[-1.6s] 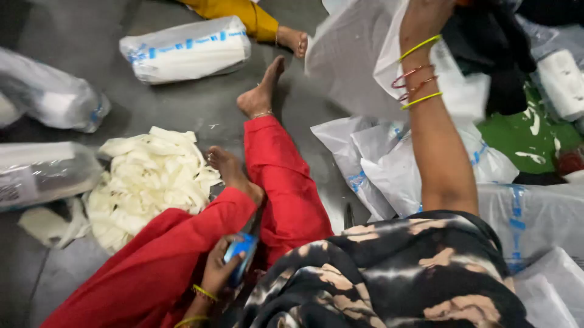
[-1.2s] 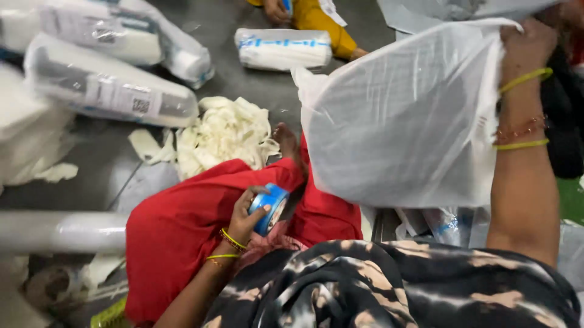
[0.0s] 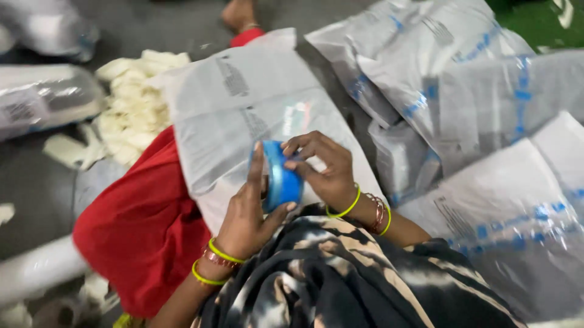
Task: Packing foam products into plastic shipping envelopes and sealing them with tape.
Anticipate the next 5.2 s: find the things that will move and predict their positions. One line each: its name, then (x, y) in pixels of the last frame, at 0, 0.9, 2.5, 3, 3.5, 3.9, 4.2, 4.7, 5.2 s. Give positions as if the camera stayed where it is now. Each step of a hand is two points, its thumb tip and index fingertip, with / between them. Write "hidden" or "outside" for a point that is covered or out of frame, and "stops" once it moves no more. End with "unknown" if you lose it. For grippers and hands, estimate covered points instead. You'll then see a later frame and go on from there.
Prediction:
white plastic envelope with dark foam product: (260, 128) (260, 128) (289, 119) (255, 125) (256, 135) (260, 131) (282, 80) (268, 46) (258, 92)
blue packing tape roll: (281, 176) (337, 110) (334, 95) stops
left hand: (287, 203)/(260, 154) (206, 201)/(185, 178) unknown
right hand: (293, 161)/(299, 159) (347, 105)/(348, 105) (372, 183)/(364, 178) (380, 180)/(368, 180) (359, 165)/(349, 149) (355, 162)/(345, 154) (393, 58)/(391, 52) outside (457, 114)/(428, 93)

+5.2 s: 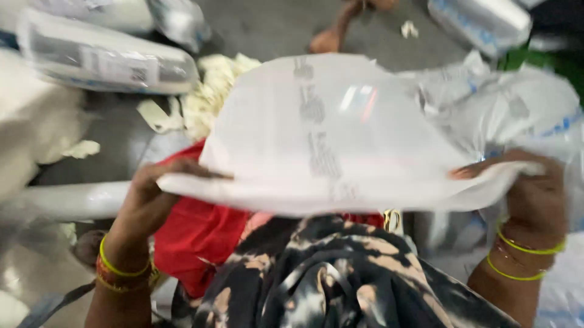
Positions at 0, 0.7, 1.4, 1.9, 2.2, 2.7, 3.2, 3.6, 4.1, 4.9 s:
white plastic envelope with dark foam product: (324, 132) (311, 144) (306, 135) (309, 119) (314, 125) (308, 127) (318, 131) (311, 138) (296, 138) (311, 129)
blue packing tape roll: (383, 137) (383, 137) (383, 137) (383, 137) (383, 137) (383, 137) (383, 137) (383, 137) (364, 148) (310, 174)
left hand: (183, 179)/(187, 174) (228, 149)/(223, 149) (324, 228)/(342, 219) (294, 155)/(295, 123) (262, 158)/(250, 143) (244, 144)/(239, 131) (311, 171)/(328, 153) (312, 169)/(326, 155) (308, 163)/(321, 148) (306, 157)/(316, 147)
right hand: (501, 189)/(476, 162) (391, 143)/(395, 151) (390, 136)/(394, 146) (378, 145)/(378, 132) (330, 162)/(334, 142) (336, 137)/(344, 135) (388, 120)/(395, 120) (393, 134)/(389, 132) (354, 152)/(375, 154) (327, 156)/(324, 150)

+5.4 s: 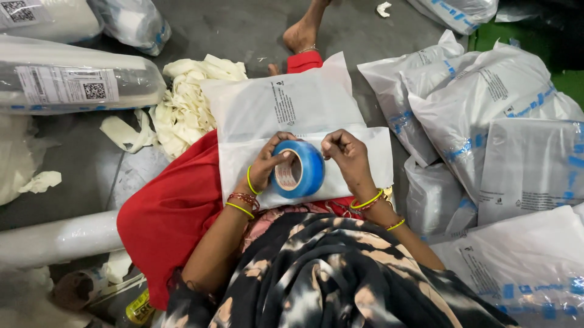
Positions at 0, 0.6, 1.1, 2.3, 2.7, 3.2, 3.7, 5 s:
blue packing tape roll: (297, 169) (304, 147) (303, 145) (300, 150) stops
left hand: (291, 154)/(295, 141) (292, 155)/(292, 121) (306, 164)/(311, 144) (301, 150)/(292, 144) (301, 150)/(293, 145) (304, 158)/(302, 138) (306, 155)/(304, 140) (297, 155)/(286, 143)
right hand: (325, 143)/(325, 146) (308, 169)/(313, 155) (305, 168)/(311, 153) (297, 176)/(304, 161) (298, 174)/(305, 159) (297, 177)/(304, 162) (298, 177)/(304, 161) (311, 157)/(325, 132)

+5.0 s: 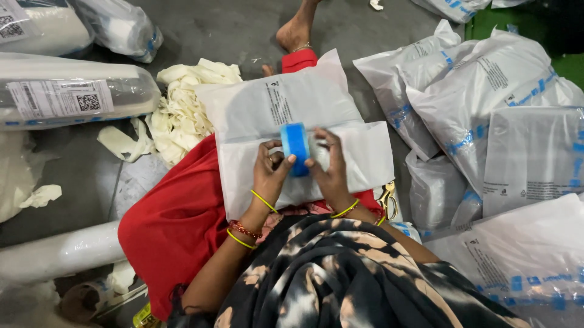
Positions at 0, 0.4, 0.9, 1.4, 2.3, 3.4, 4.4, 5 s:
white plastic envelope with dark foam product: (292, 126) (292, 126) (292, 126) (292, 126) (292, 126) (292, 126) (292, 126) (297, 145)
blue packing tape roll: (296, 149) (303, 154) (302, 153) (301, 154) (301, 153) (315, 161) (176, 153) (198, 161)
left hand: (293, 156)/(281, 145) (302, 164)/(289, 142) (300, 161)/(288, 140) (306, 170)/(292, 135) (306, 166)/(289, 135) (316, 189)/(307, 136) (194, 157)/(186, 150) (207, 158)/(203, 154)
right hand: (306, 158)/(319, 133) (303, 148)/(307, 144) (308, 154)/(311, 149) (311, 155)/(310, 145) (309, 154)/(312, 150) (340, 125)/(350, 126) (397, 120)/(409, 119) (339, 121)/(338, 118)

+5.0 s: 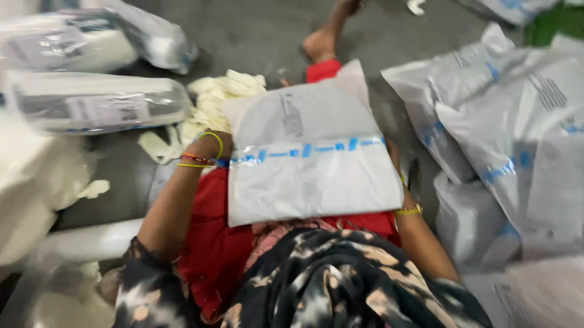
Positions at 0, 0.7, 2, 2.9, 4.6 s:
white plastic envelope with dark foam product: (308, 149) (317, 93) hidden (307, 105) hidden
blue packing tape roll: (217, 160) (226, 93) (294, 187) (296, 187) (303, 196)
left hand: (225, 157)/(222, 153) (210, 80)/(221, 30) (302, 190)/(286, 165) (296, 178)/(298, 170) (313, 197)/(290, 172)
right hand: (357, 123)/(357, 119) (305, 167)/(299, 168) unknown

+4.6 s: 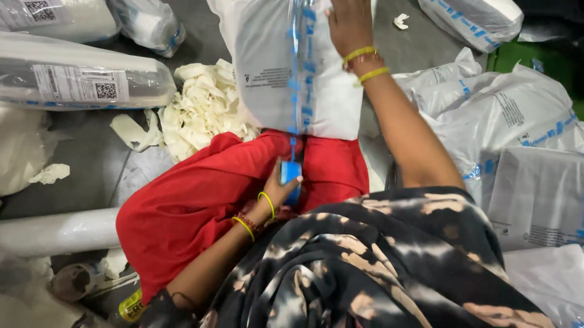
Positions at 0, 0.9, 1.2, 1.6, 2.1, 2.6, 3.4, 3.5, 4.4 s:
white plastic envelope with dark foam product: hidden (293, 102) (293, 102) (293, 102) (293, 102) (293, 102) (290, 102) (287, 100) (363, 76)
blue packing tape roll: (291, 180) (284, 181) (279, 186) (281, 191) (280, 196) (288, 204) (293, 208) (295, 206) (290, 206)
gold-handled scissors: (380, 180) (380, 180) (387, 200) (400, 184) (346, 200) (395, 202) (396, 195) stops
left hand: (301, 181)/(279, 157) (289, 182)/(278, 159) (285, 176)/(279, 164) (284, 184)/(279, 170) (284, 183)/(281, 173) (295, 199)/(294, 190) (299, 207)/(299, 196) (299, 207)/(299, 196) (300, 200)/(300, 191)

